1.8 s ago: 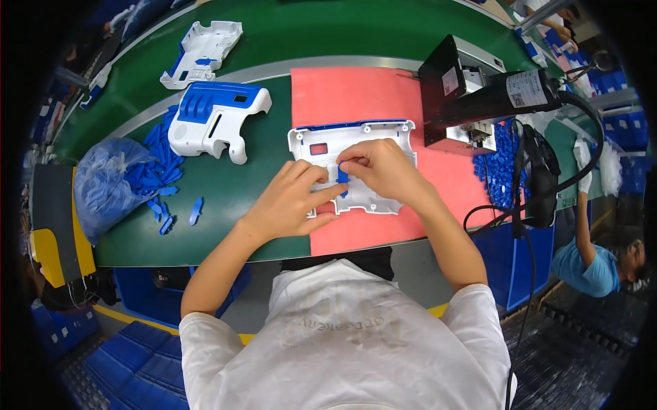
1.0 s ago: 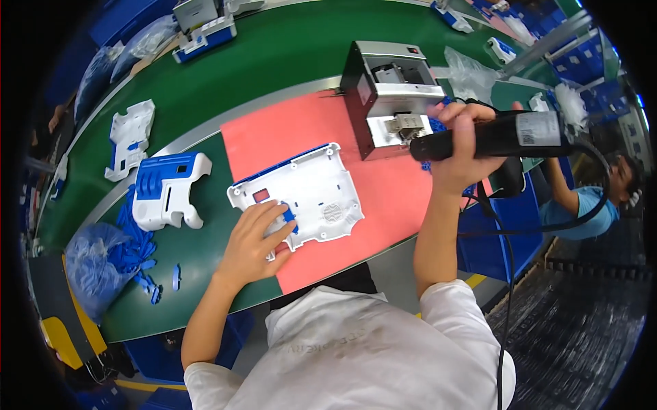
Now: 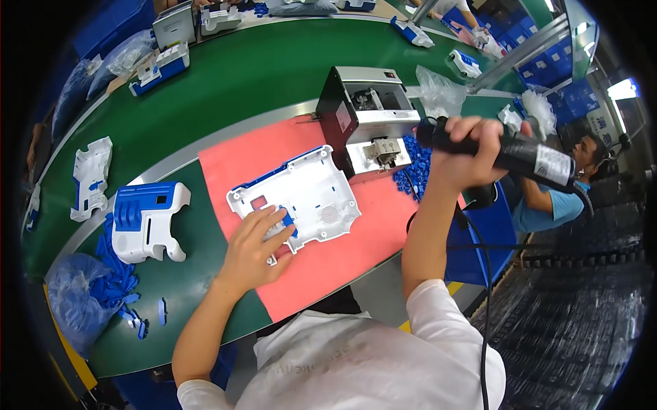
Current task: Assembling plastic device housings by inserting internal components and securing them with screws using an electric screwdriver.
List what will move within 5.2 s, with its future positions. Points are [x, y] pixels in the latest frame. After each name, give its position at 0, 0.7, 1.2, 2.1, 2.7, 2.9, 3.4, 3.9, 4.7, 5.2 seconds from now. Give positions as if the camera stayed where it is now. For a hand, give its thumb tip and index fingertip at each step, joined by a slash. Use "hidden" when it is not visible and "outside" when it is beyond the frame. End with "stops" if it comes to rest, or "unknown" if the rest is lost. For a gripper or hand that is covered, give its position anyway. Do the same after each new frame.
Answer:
black electric screwdriver: [498, 154] [468, 145] [405, 145] [328, 152] [489, 150] [456, 133] [358, 156] [349, 167] [483, 148] [452, 160]
left hand: [284, 254]/[291, 231] [283, 253]/[291, 229] [289, 252]/[294, 228] [293, 255]/[293, 230] [287, 251]/[292, 229] [285, 251]/[291, 228] [294, 255]/[293, 212] [292, 253]/[291, 218] [288, 254]/[292, 222] [292, 256]/[289, 217]
right hand: [484, 122]/[500, 115] [437, 128]/[476, 109] [340, 151]/[390, 97] [270, 174]/[285, 140] [461, 124]/[493, 110] [419, 119]/[451, 98] [300, 178]/[327, 125] [292, 189]/[310, 146] [449, 127]/[487, 109] [407, 152]/[446, 113]

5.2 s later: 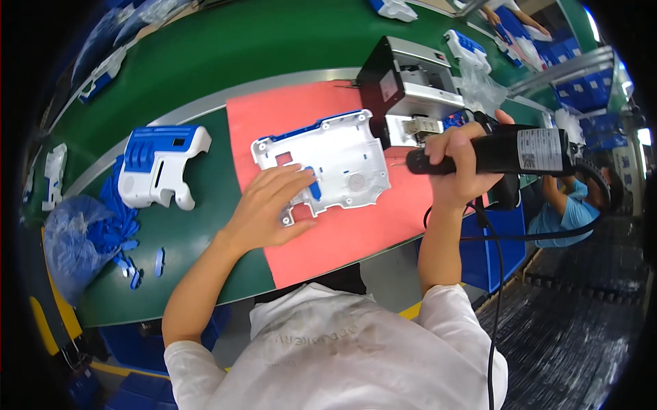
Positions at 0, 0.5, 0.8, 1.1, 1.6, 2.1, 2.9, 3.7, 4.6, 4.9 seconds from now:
white and blue plastic housing: [322, 165] [297, 170] [296, 170] [297, 172] [305, 169] [328, 165] [326, 161] [308, 169] [303, 174] [309, 178]
black electric screwdriver: [491, 152] [377, 135] [373, 139] [370, 157] [391, 156] [497, 125] [515, 142] [408, 154] [385, 208] [397, 179]
flat blue plastic strip: [313, 186] [300, 188] [299, 188] [300, 190] [307, 188] [315, 185] [314, 184] [307, 182] [299, 186] [308, 190]
left hand: [308, 221]/[313, 179] [314, 220]/[312, 179] [313, 219]/[311, 179] [310, 219]/[310, 180] [310, 216]/[311, 178] [311, 221]/[310, 186] [311, 218]/[310, 185] [315, 220]/[323, 190] [317, 222]/[319, 191] [312, 216]/[309, 193]
right hand: [452, 132]/[494, 103] [321, 145]/[359, 95] [318, 149]/[353, 101] [311, 163]/[334, 124] [334, 155]/[376, 116] [463, 107]/[498, 93] [480, 113]/[516, 104] [348, 158]/[389, 106] [325, 202]/[351, 177] [338, 177]/[378, 137]

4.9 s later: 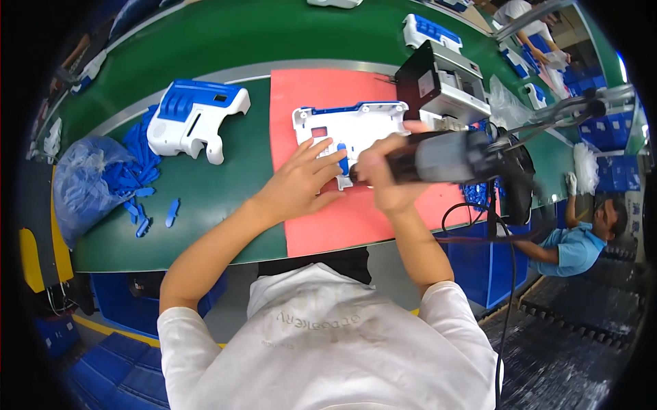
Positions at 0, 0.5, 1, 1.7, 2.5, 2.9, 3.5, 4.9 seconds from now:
white and blue plastic housing: [351, 143] [328, 76] [254, 27] [114, 76] stops
white and blue plastic housing: [431, 33] [431, 33] [431, 33] [431, 33] [431, 33] [379, 21] [356, 8] [340, 126]
black electric screwdriver: [429, 159] [524, 143] [471, 91] stops
flat blue plastic strip: [343, 159] [286, 83] [245, 35] [185, 49] [107, 87] stops
left hand: [335, 193]/[337, 171] [267, 89]/[266, 99] [233, 56]/[230, 40] [283, 60]/[287, 22] [347, 106]/[346, 77] [372, 49]/[370, 14] [364, 16]/[366, 8] [295, 99]/[291, 79]
right hand: [374, 152]/[415, 123] [475, 144]/[505, 130] [434, 196]/[437, 194] [419, 196]/[419, 192] [428, 198]/[429, 198] [428, 198]/[430, 201] [476, 164]/[479, 163] [448, 172]/[449, 167]

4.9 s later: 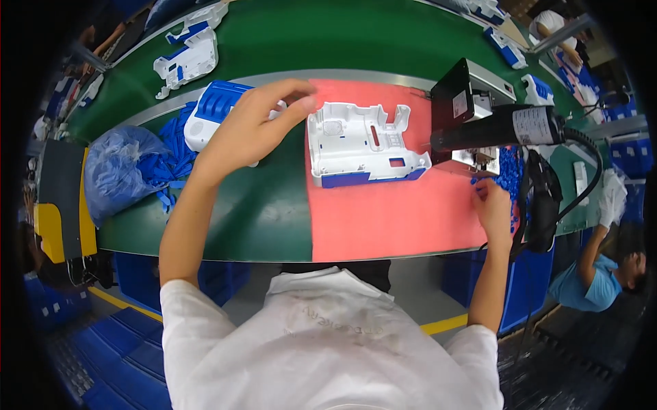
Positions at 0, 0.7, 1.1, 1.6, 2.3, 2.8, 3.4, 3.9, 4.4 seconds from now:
white and blue plastic housing: [364, 146] [373, 160] [352, 178] [356, 172] [366, 174] [364, 175] [367, 178] [376, 158] [378, 155]
black electric screwdriver: [500, 127] [500, 127] [500, 127] [500, 127] [500, 127] [500, 127] [500, 127] [573, 190] [552, 187]
flat blue plastic strip: [202, 207] [202, 207] [200, 207] [245, 204] [347, 166] [349, 184] [350, 183] [358, 174] [363, 169]
small blue plastic button: [475, 182] [407, 157] [370, 164] [339, 180] [346, 191] hidden hidden hidden hidden
left hand: [320, 117]/[319, 93] [415, 224]/[408, 205] [210, 211]/[198, 192] [254, 205]/[250, 193] [345, 170]/[349, 151] [333, 218]/[344, 191] [330, 213]/[345, 191] [343, 201]/[358, 182] [350, 197]/[361, 177]
right hand: [476, 193]/[478, 188] [411, 169]/[411, 154] [377, 170]/[375, 158] [349, 201]/[348, 178] [358, 163]/[357, 152] [357, 171]/[355, 167] [464, 146]/[517, 146] [545, 152]/[578, 154] [514, 156]/[551, 144]

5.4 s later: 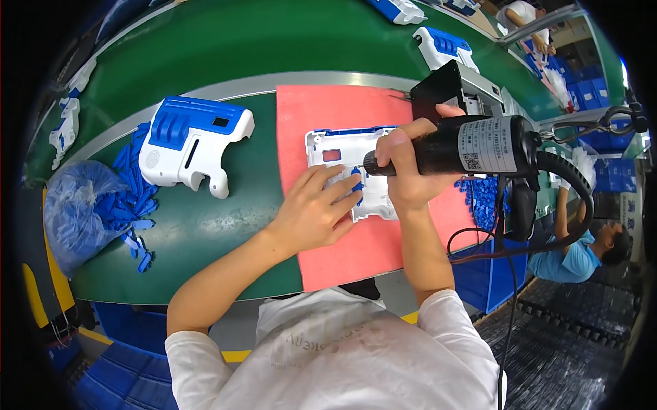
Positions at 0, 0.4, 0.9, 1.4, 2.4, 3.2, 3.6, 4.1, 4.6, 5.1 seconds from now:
white and blue plastic housing: [361, 174] [359, 174] [367, 174] [373, 169] [361, 174] [371, 171] [374, 171] [366, 175] stops
black electric screwdriver: [454, 147] [443, 143] [437, 133] [552, 181] [456, 162] [556, 222] [545, 180] [457, 159] [437, 174] [479, 187]
left hand: [347, 218]/[354, 196] [346, 218]/[354, 196] [348, 217]/[356, 196] [342, 215]/[352, 194] [345, 221]/[359, 184] [340, 219]/[357, 187] [339, 219]/[354, 184] [348, 226]/[358, 181] [348, 223]/[356, 183] [343, 223]/[352, 184]
right hand: [392, 131]/[438, 101] [381, 131]/[420, 106] [369, 132]/[406, 105] [520, 149]/[548, 147] [389, 153]/[429, 119] [529, 179]/[560, 173] [510, 151]/[538, 143] [388, 152]/[429, 113] [369, 163]/[402, 132] [415, 162]/[460, 139]

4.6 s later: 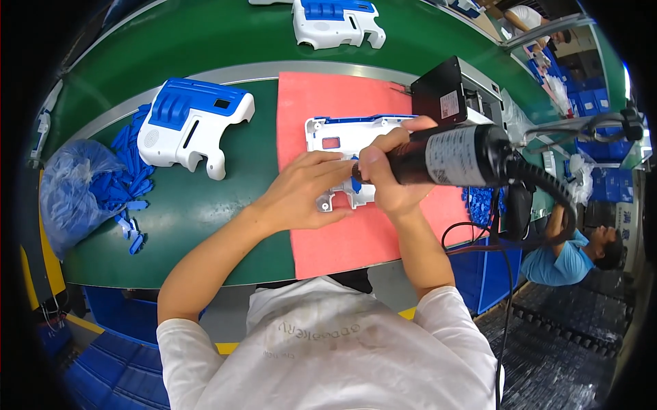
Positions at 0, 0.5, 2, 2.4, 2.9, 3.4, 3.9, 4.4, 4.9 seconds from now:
white and blue plastic housing: [361, 162] [352, 156] [359, 155] [361, 156] [358, 155] [360, 162] [354, 63] [319, 28] [319, 28]
white and blue plastic housing: [337, 20] [337, 20] [337, 20] [337, 20] [337, 20] [337, 20] [337, 20] [190, 35] outside
black electric screwdriver: [436, 158] [470, 171] [454, 181] [452, 188] [438, 201] [529, 177] [555, 226] [488, 169] [506, 153]
flat blue plastic strip: [356, 178] [347, 175] [352, 168] [354, 168] [350, 167] [335, 150] [319, 81] [309, 38] [309, 38]
left hand: [344, 211]/[353, 170] [339, 211]/[350, 172] [347, 210]/[359, 188] [347, 211]/[357, 188] [345, 211]/[355, 183] [350, 198]/[340, 183] [357, 86]/[348, 70] [229, 18]/[213, 3] outside
right hand: [368, 149]/[402, 119] [414, 149]/[460, 129] [387, 167]/[427, 135] [384, 171]/[424, 142] [369, 182]/[396, 168] [517, 166]/[538, 136] [545, 218]/[569, 189] [421, 190]/[454, 157] [475, 178]/[476, 177]

